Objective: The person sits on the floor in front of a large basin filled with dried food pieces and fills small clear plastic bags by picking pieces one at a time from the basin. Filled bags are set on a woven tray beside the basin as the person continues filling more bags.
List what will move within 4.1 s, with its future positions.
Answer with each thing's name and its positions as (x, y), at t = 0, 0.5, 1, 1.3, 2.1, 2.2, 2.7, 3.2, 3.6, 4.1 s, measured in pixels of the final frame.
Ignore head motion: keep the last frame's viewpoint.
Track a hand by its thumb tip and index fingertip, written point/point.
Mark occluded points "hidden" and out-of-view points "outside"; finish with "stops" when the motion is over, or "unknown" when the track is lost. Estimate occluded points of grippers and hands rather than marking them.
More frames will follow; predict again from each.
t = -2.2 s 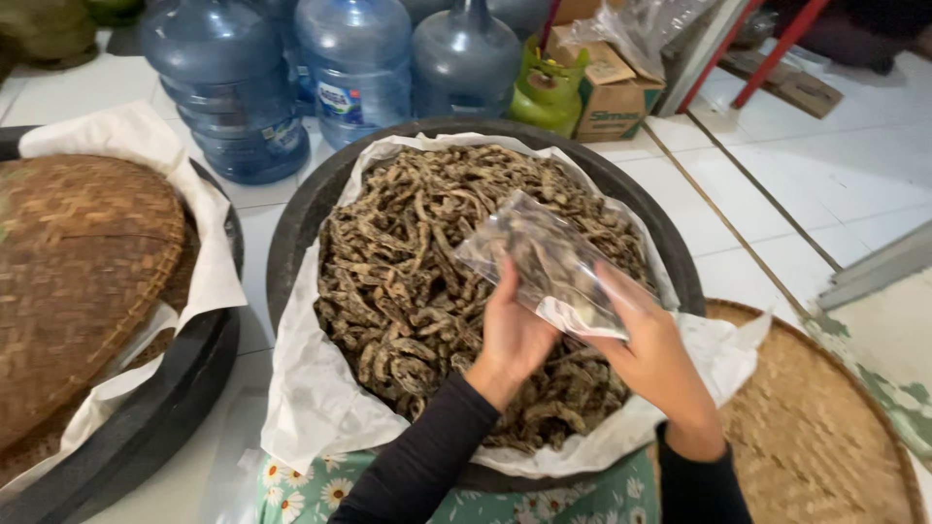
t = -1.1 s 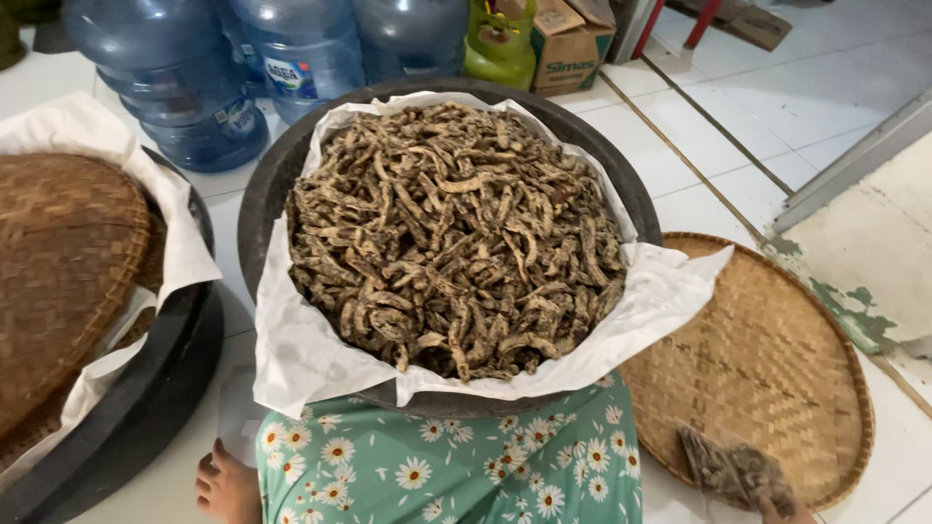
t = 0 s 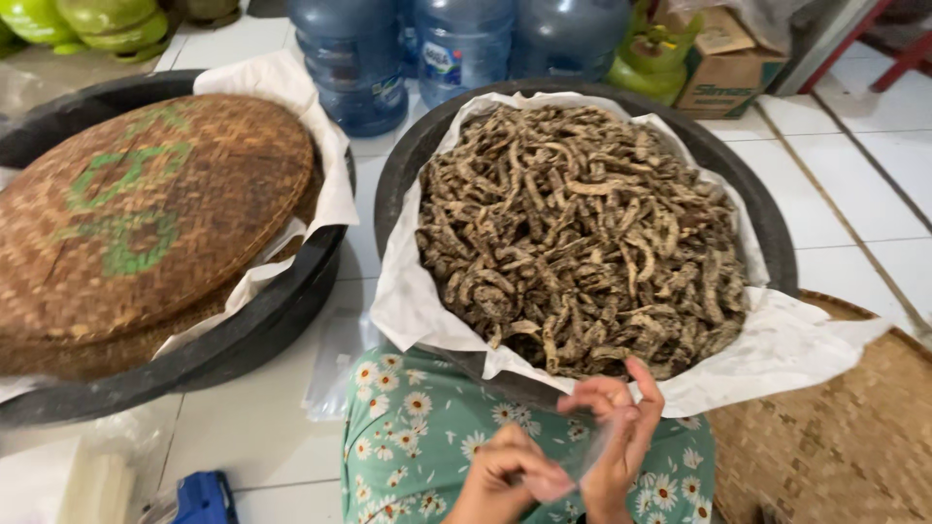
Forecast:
small clear plastic bag: (585, 454) (594, 447) (562, 432) (472, 408) (568, 397) (560, 384) (541, 201) (566, 215) (570, 217) (588, 198)
handful of dried food strips: hidden hidden hidden hidden hidden hidden hidden hidden (593, 327) (797, 183)
left hand: (562, 485)/(562, 473) (556, 463)/(544, 455) (570, 488)/(536, 424) (553, 473)/(552, 452) (575, 453)/(549, 345) (547, 385)/(514, 294) (467, 156)/(485, 152) (485, 185)/(507, 163) (484, 195)/(522, 179) (482, 211)/(518, 191)
right hand: (633, 411)/(630, 369) (640, 428)/(656, 395) (578, 463)/(578, 444) (547, 484)/(544, 453) (559, 434)/(559, 398) (559, 442)/(539, 405) (586, 386)/(534, 361) (571, 380)/(555, 370) (599, 343)/(589, 344) (780, 210)/(845, 193)

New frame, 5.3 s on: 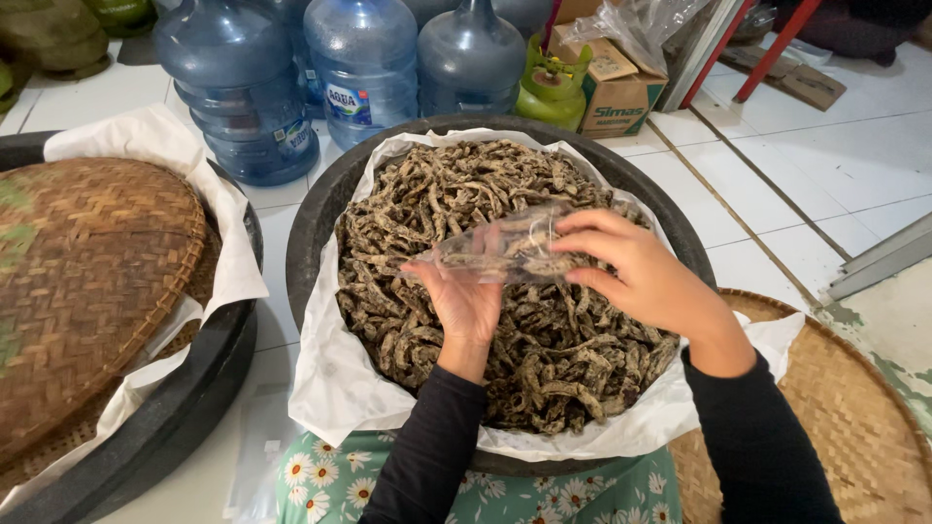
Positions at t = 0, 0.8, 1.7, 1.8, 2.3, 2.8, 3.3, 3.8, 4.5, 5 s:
small clear plastic bag: (492, 249) (483, 256) (468, 222) (469, 221) (493, 227) (494, 243) (507, 243) (505, 243) (506, 255) (510, 261)
handful of dried food strips: (521, 246) (469, 261) (440, 242) (443, 242) (467, 246) hidden hidden hidden hidden hidden
small bunch of dried food strips: hidden hidden hidden (536, 371) (662, 214) (512, 240) (510, 243) hidden hidden hidden
dried food strip: hidden hidden hidden hidden hidden (690, 305) (690, 305) (690, 305) (685, 301) (592, 302)
left hand: (398, 266)/(451, 224) (421, 247)/(441, 210) (389, 260)/(427, 220) (396, 254)/(436, 218) (416, 254)/(459, 220) (442, 252)/(480, 221) (467, 252)/(499, 230) (476, 250)/(502, 236) (468, 253)/(481, 237) (453, 253)/(473, 230)
right hand: (569, 277)/(556, 251) (524, 309)/(494, 267) (548, 387)/(520, 378) (551, 382)/(530, 372) (678, 212)/(713, 203) (551, 246)/(560, 216) (556, 245)/(566, 228) (552, 274)/(534, 241) (690, 299)/(685, 288) (605, 321)/(623, 325)

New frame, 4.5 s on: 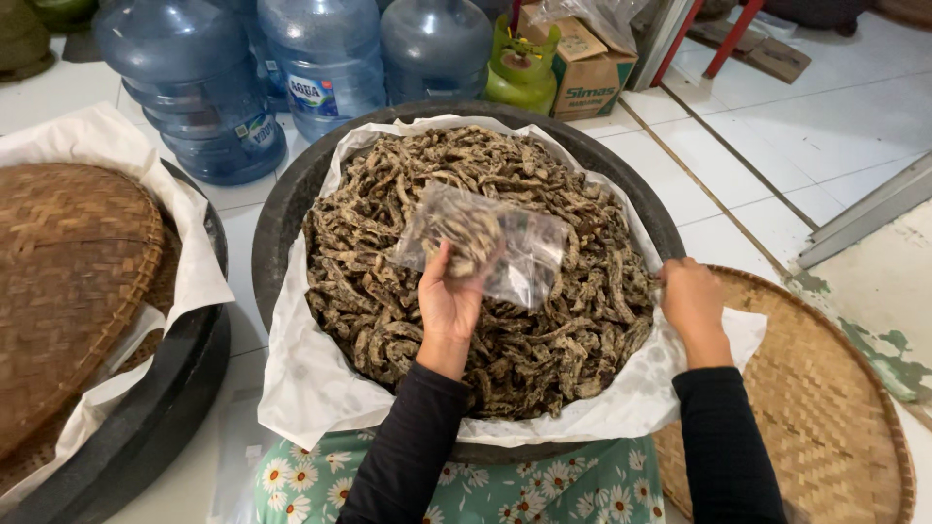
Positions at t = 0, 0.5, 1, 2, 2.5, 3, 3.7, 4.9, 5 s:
small clear plastic bag: (481, 243) (485, 249) (473, 239) (466, 232) (475, 233) (475, 239) (469, 236) (441, 233) (439, 234)
dried food strip: (658, 279) (564, 287) (486, 247) hidden hidden hidden hidden hidden hidden
small bunch of dried food strips: hidden hidden hidden (572, 357) (562, 204) (495, 249) hidden hidden hidden
left hand: (441, 243)/(454, 226) (427, 244)/(446, 219) (441, 241)/(461, 218) (414, 244)/(439, 216) (428, 247)/(451, 220) (433, 243)/(458, 217) (439, 241)/(451, 225) (407, 245)/(423, 225) (403, 245)/(417, 225)
right hand: (664, 277)/(658, 266) (579, 304)/(597, 308) (523, 273)/(502, 247) (576, 361)/(559, 339) (547, 243)/(560, 217) (540, 262)/(527, 249) (540, 280)/(538, 261) (520, 291)/(520, 262) (500, 320)/(509, 280)

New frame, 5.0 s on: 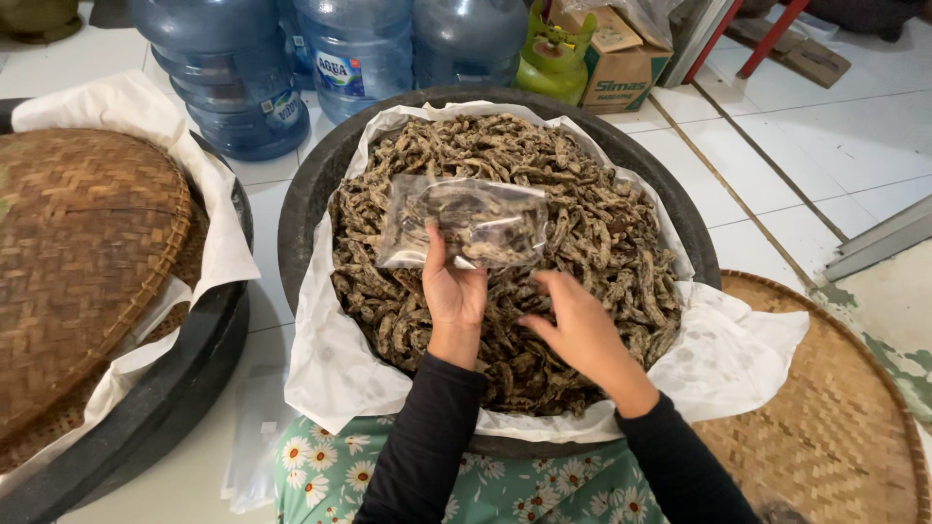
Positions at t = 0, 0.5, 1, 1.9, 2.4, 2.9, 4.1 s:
small clear plastic bag: (466, 223) (477, 226) (493, 228) (499, 230) (505, 230) (513, 236) (802, 357)
dried food strip: hidden (580, 284) (589, 270) (585, 268) (586, 262) (554, 255) hidden
left hand: (428, 231)/(444, 212) (439, 229)/(456, 211) (453, 231)/(475, 214) (460, 231)/(481, 213) (462, 231)/(486, 214) (472, 234)/(495, 216) (798, 383)/(766, 349)
right hand: (523, 314)/(535, 274) (585, 287)/(587, 265) (610, 292)/(623, 283) (609, 297)/(618, 285) (610, 294)/(620, 283) (587, 285)/(585, 273) (800, 459)/(847, 393)

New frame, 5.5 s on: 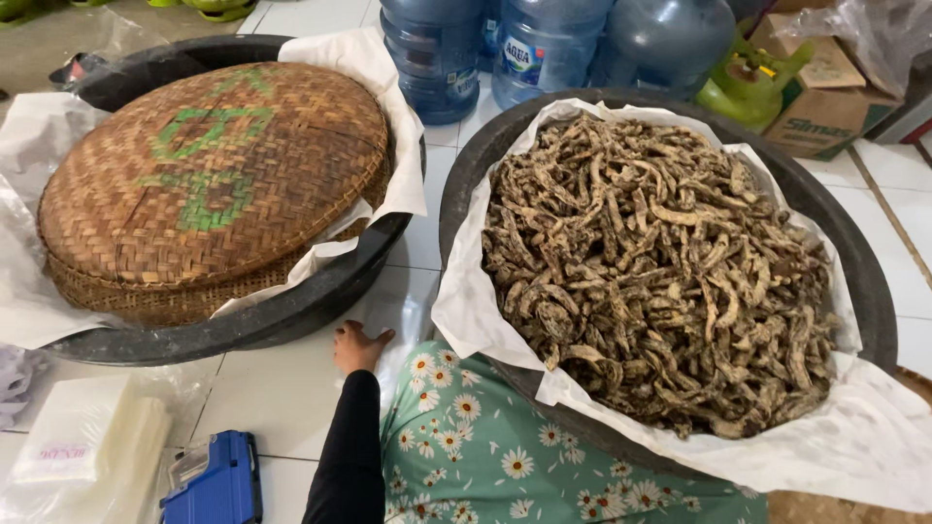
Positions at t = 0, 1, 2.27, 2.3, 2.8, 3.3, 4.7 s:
small clear plastic bag: hidden (343, 315) hidden hidden (624, 505) (547, 451) (732, 441)
left hand: (405, 317)/(354, 306) (347, 330)/(334, 332) outside outside (562, 512)/(598, 485) (479, 401)/(485, 406) outside/(667, 509)
right hand: (750, 442)/(789, 430) (795, 449)/(831, 445) (686, 495)/(699, 452) (684, 496)/(696, 452) (680, 497)/(688, 458) (680, 511)/(678, 466) (747, 465)/(757, 419)

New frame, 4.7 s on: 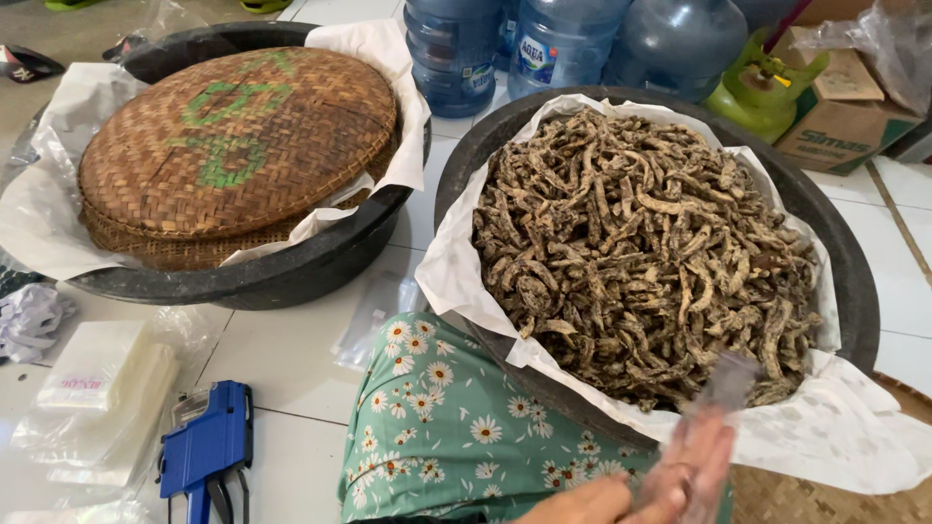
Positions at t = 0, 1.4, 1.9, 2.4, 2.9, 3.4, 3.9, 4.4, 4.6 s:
small clear plastic bag: (702, 429) (634, 218) (644, 271) (582, 248) (587, 248) (591, 263) (584, 260) (569, 260) (564, 258)
dried food strip: hidden (694, 354) (745, 260) (559, 252) (560, 252) (564, 265) (558, 265) (539, 265) (532, 262)
handful of dried food strips: hidden hidden hidden hidden hidden (620, 391) (783, 286) (696, 261) (776, 245)
left hand: (648, 521)/(632, 488) (550, 168)/(591, 160) (556, 240)/(584, 253) (509, 219)/(546, 228) (515, 220)/(549, 226) (520, 230)/(554, 234) (511, 236)/(540, 240) (492, 238)/(519, 242) (486, 237)/(513, 241)
right hand: (716, 455)/(734, 415) (696, 359)/(694, 345) (789, 292)/(791, 281) (643, 421)/(600, 381) (628, 421)/(599, 394) (634, 420)/(610, 397) (786, 318)/(809, 284) (728, 256)/(732, 243) (770, 245)/(782, 234)

